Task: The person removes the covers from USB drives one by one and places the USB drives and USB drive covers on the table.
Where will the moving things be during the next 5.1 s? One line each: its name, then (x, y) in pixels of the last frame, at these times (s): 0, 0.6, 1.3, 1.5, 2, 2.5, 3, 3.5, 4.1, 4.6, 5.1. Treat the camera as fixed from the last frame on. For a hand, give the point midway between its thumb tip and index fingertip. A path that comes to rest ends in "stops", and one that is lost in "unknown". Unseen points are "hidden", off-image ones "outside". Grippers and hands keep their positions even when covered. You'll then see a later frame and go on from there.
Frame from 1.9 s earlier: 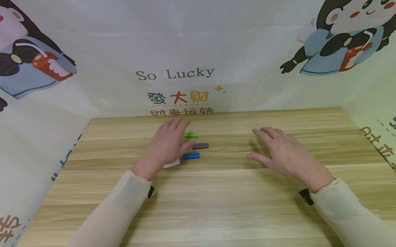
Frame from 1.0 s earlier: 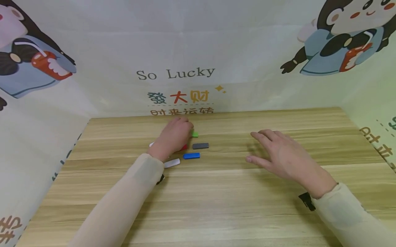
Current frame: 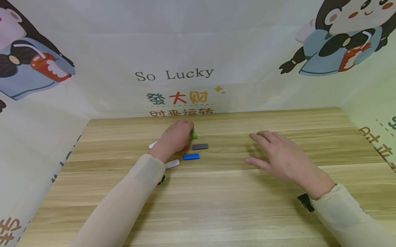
green USB drive: (192, 136) (193, 136) (201, 138) (204, 138) (213, 142) (219, 143) stops
green USB cover: (196, 136) (197, 136) (206, 138) (209, 138) (218, 142) (225, 143) stops
left hand: (188, 134) (187, 133) (196, 137) (198, 138) (207, 141) (213, 142) (214, 143) stops
right hand: (240, 146) (235, 144) (227, 138) (224, 137) (219, 137) (216, 142) stops

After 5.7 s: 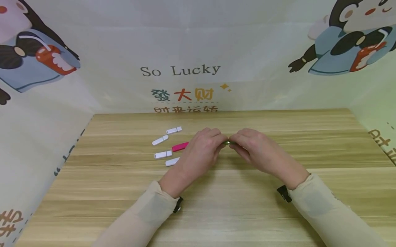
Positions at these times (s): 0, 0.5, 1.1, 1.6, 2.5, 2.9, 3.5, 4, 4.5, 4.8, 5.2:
green USB drive: (225, 143) (224, 142) (222, 141) (223, 133) (231, 125) (235, 128) stops
green USB cover: (231, 143) (234, 142) (238, 140) (244, 138) (252, 140) (253, 141) (253, 140) (252, 138) (248, 132) (245, 129) (242, 130)
left hand: (221, 142) (220, 141) (216, 140) (216, 133) (222, 124) (224, 125) (224, 128) (224, 120) (219, 127) (212, 133) (206, 140)
right hand: (222, 144) (223, 143) (228, 142) (233, 140) (241, 141) (242, 142) (243, 142) (242, 137) (240, 133) (237, 131) (235, 130)

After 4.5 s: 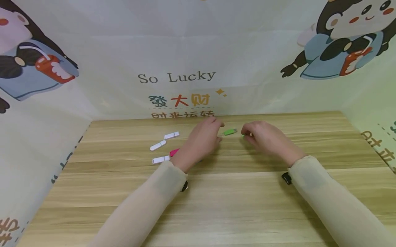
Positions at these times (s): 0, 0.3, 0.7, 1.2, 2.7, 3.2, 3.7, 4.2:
left hand: (216, 131) (209, 137) (203, 144) (197, 147) (195, 145) (196, 141) (198, 141) (196, 147)
right hand: (236, 136) (233, 134) (231, 134) (230, 134) (233, 136) (235, 145) (234, 150) (233, 151)

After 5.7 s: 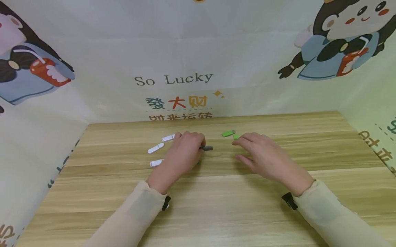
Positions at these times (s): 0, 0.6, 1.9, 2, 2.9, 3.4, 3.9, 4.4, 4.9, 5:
gray USB drive: (205, 148) (211, 151) (214, 154) (214, 154) (217, 155) stops
gray USB cover: (210, 148) (216, 151) (221, 154) (221, 153) (222, 154) stops
left hand: (199, 148) (204, 151) (210, 153) (210, 153) (212, 153) stops
right hand: (227, 149) (219, 148) (213, 153) stops

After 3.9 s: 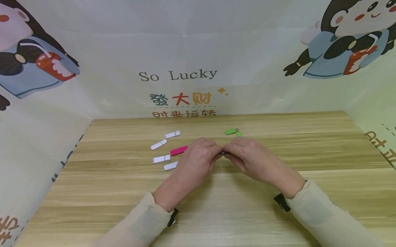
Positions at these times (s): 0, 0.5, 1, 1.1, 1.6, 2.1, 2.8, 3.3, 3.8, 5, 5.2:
gray USB drive: (221, 153) (221, 154) (221, 154) (221, 154) (222, 154) (221, 153) (220, 152) (220, 152) (218, 152) (231, 140) (233, 139)
gray USB cover: (225, 153) (225, 154) (226, 154) (226, 154) (226, 154) (226, 153) (226, 152) (230, 151) (234, 147) (257, 149) (258, 150)
left hand: (216, 151) (217, 151) (217, 151) (217, 151) (217, 151) (217, 151) (216, 150) (215, 150) (213, 150) (221, 138) (223, 137)
right hand: (216, 152) (217, 152) (217, 152) (216, 152) (217, 152) (217, 152) (218, 151) (220, 150) (223, 147) (245, 149) (247, 149)

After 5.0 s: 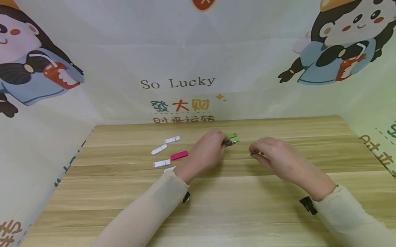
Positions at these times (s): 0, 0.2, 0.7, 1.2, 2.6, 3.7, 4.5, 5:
gray USB drive: (229, 143) (231, 143) (237, 142) stops
gray USB cover: (254, 152) (255, 153) (257, 154) (258, 154) (251, 146) hidden (246, 148) (246, 148)
left hand: (220, 142) (222, 142) (227, 141) (229, 142) (223, 136) (192, 146) (184, 143) (177, 138)

